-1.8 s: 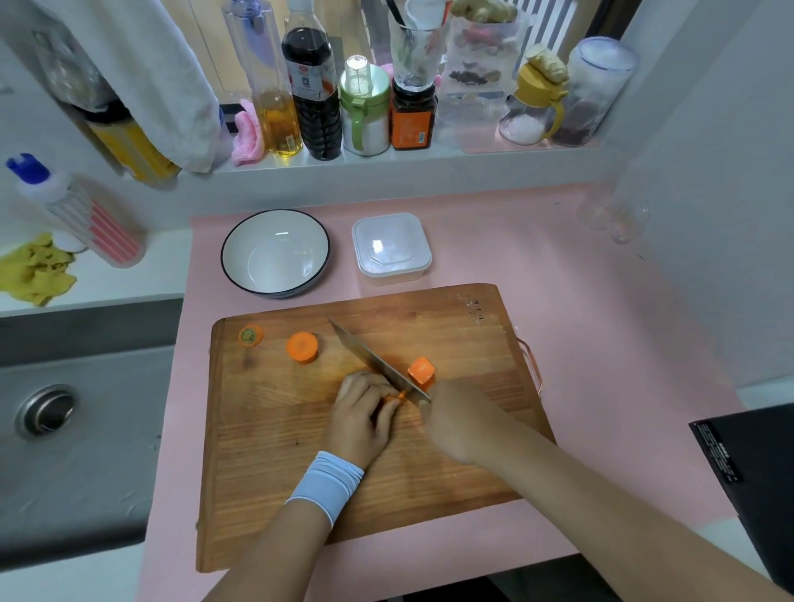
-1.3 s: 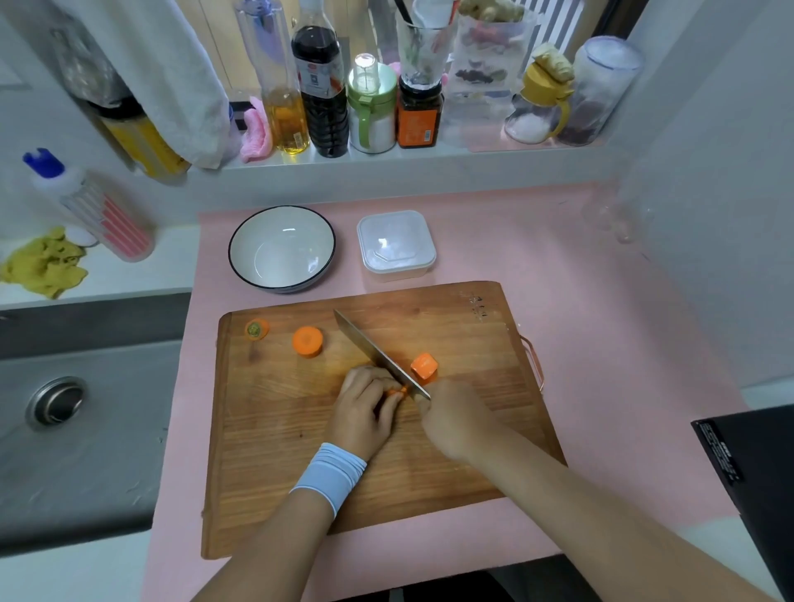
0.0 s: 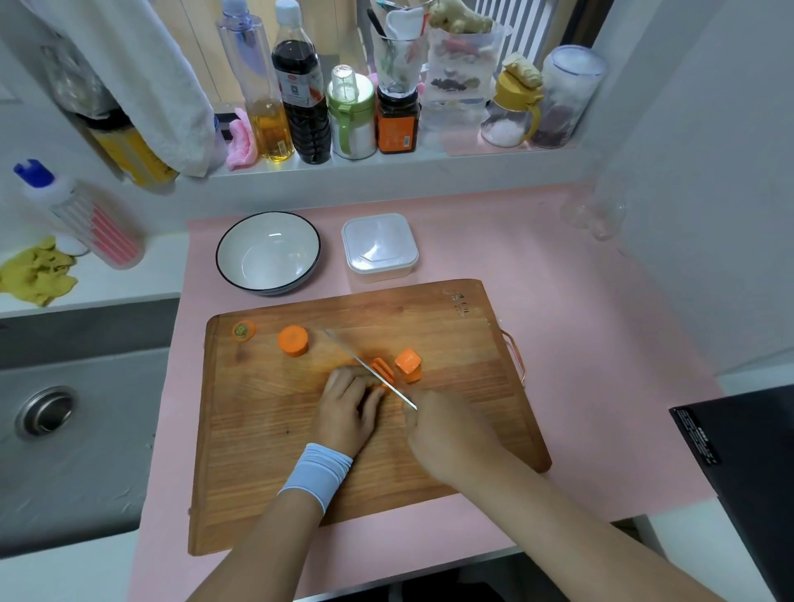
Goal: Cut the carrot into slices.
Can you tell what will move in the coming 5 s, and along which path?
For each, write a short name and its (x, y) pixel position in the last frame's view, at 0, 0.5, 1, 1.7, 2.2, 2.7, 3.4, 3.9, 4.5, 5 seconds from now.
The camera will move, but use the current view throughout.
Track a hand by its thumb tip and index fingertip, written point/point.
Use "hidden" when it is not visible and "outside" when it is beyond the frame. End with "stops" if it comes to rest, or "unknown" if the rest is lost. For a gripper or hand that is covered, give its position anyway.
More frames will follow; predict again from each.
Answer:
cleaver with dark handle: (380, 379) (379, 365) (375, 360) (371, 363) (379, 368) (377, 367) (374, 366) (371, 363) stops
right hand: (410, 406)/(410, 418) (407, 389)/(414, 405) (413, 386)/(415, 400) (404, 391)/(410, 408) (408, 398)/(414, 413) (405, 397)/(410, 418) (402, 397)/(407, 419) (405, 392)/(408, 404) (408, 388)/(412, 401) (399, 394)/(405, 407)

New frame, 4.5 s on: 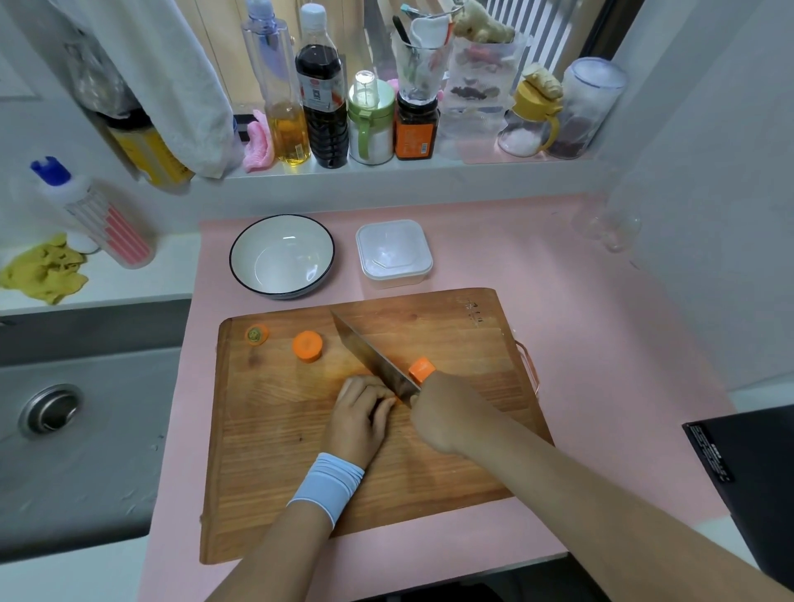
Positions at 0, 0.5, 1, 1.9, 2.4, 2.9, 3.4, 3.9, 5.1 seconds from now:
right hand: (426, 399)/(430, 412) (416, 405)/(422, 417) (415, 411)/(424, 422) (415, 408)/(426, 430) (414, 412)/(417, 429) (417, 410)/(422, 424) (419, 407)/(422, 415) (418, 407)/(419, 416) (413, 413)/(415, 421)

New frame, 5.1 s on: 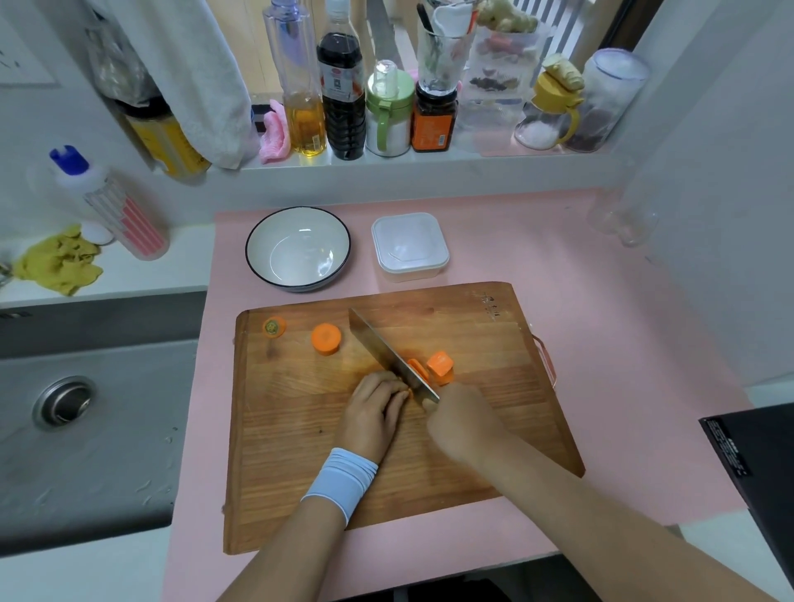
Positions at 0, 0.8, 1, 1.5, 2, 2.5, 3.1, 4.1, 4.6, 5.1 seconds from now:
cleaver with dark handle: (401, 366) (431, 336) (450, 332) (459, 328) (450, 321) (441, 333) (441, 333) (447, 326) (431, 330) (429, 336)
carrot piece cut into a bunch of slices: (421, 374) (418, 375) (427, 374) hidden hidden hidden (278, 364) stops
round carrot chunk: (326, 338) (326, 338) (326, 338) (326, 338) (326, 338) (323, 338) (380, 354) (401, 372) (399, 369) (375, 368)
left hand: (402, 389)/(402, 386) (403, 386)/(405, 365) (406, 368)/(408, 354) (452, 389)/(453, 371) (395, 390)/(394, 385) (308, 367)/(309, 357) (352, 369)/(355, 335) (407, 386)/(405, 350) (402, 369)/(401, 349) (353, 344)/(350, 348)
right hand: (433, 405)/(435, 414) (456, 360)/(471, 386) (472, 362)/(476, 371) (478, 376)/(473, 349) (433, 365)/(427, 345) (338, 356)/(327, 322) (378, 373)/(385, 348) (460, 374)/(457, 339) (451, 359)/(443, 349) (449, 363)/(440, 355)

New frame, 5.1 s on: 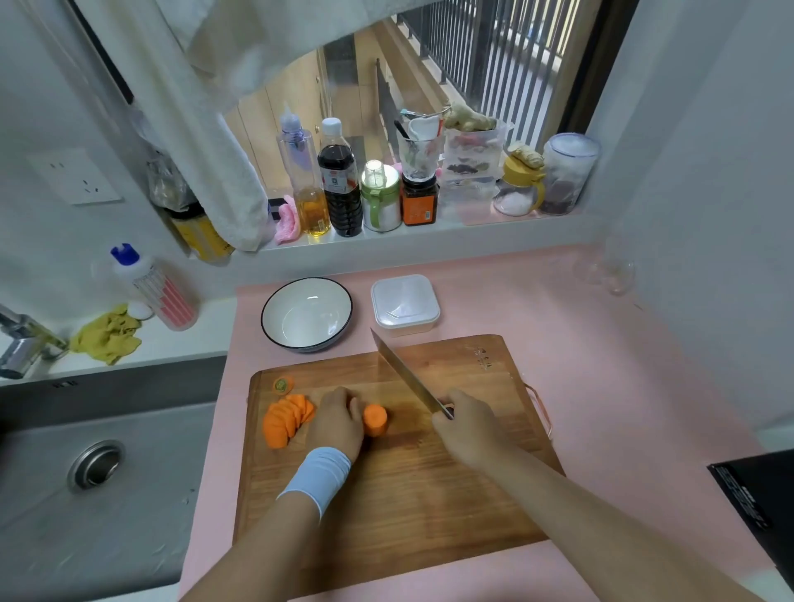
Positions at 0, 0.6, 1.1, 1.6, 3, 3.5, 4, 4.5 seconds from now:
cleaver with dark handle: (418, 386) (393, 401) (390, 401) (388, 398) (385, 392) (385, 396) (387, 400) (382, 408)
left hand: (352, 396)/(351, 401) (392, 432)/(386, 426) (392, 425)/(391, 425) stops
right hand: (438, 411)/(431, 404) (431, 426)/(433, 449) (416, 419)/(408, 428) (414, 417)/(408, 430) (416, 409)/(422, 423) (415, 415)/(422, 433) (416, 425)/(424, 445) (411, 428)/(413, 442)

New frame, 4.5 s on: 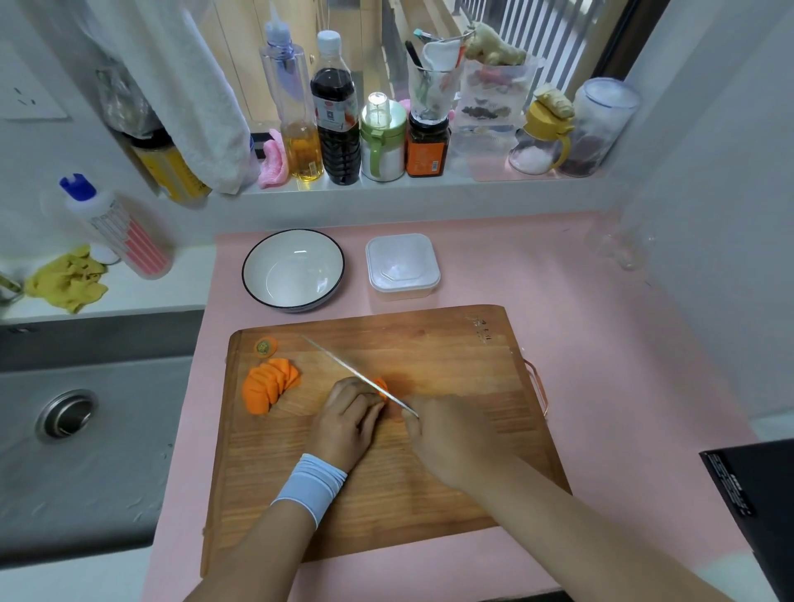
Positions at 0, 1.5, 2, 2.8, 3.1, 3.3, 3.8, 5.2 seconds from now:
right hand: (404, 407)/(405, 421) (409, 393)/(412, 410) (397, 396)/(403, 414) (398, 395)/(409, 418) (400, 397)/(411, 421) (399, 399)/(410, 421) (404, 399)/(415, 420) (411, 417)/(416, 433)

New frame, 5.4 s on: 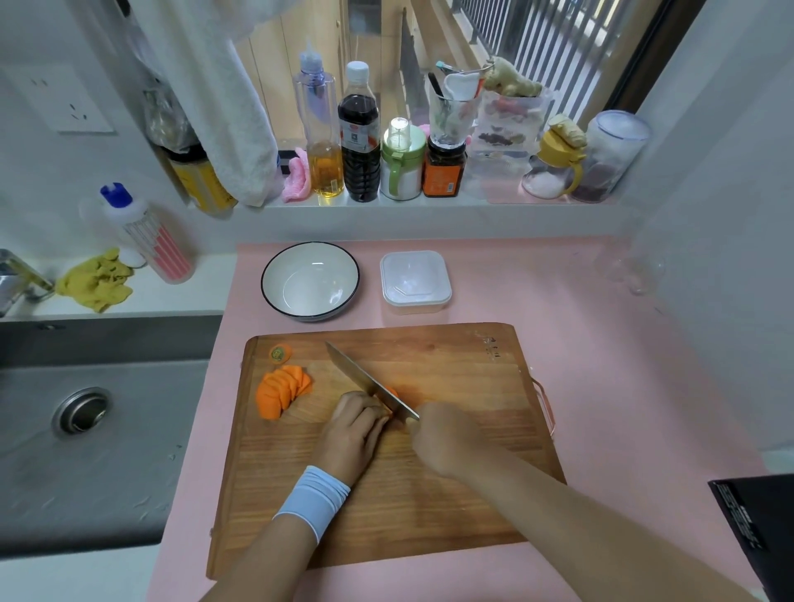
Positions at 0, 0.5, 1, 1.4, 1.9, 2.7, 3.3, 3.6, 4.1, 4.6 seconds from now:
cleaver with dark handle: (381, 391) (381, 388) (379, 388) (373, 384) (368, 386) (372, 390) (374, 389) (374, 390) (367, 388) (364, 385)
right hand: (414, 422)/(419, 439) (408, 413)/(413, 435) (409, 417)/(418, 439) (408, 417)/(417, 436) (410, 420)/(412, 435) (402, 424)/(407, 441) (405, 420)/(415, 445) (404, 419)/(412, 443) (404, 418)/(410, 432) (401, 417)/(406, 429)

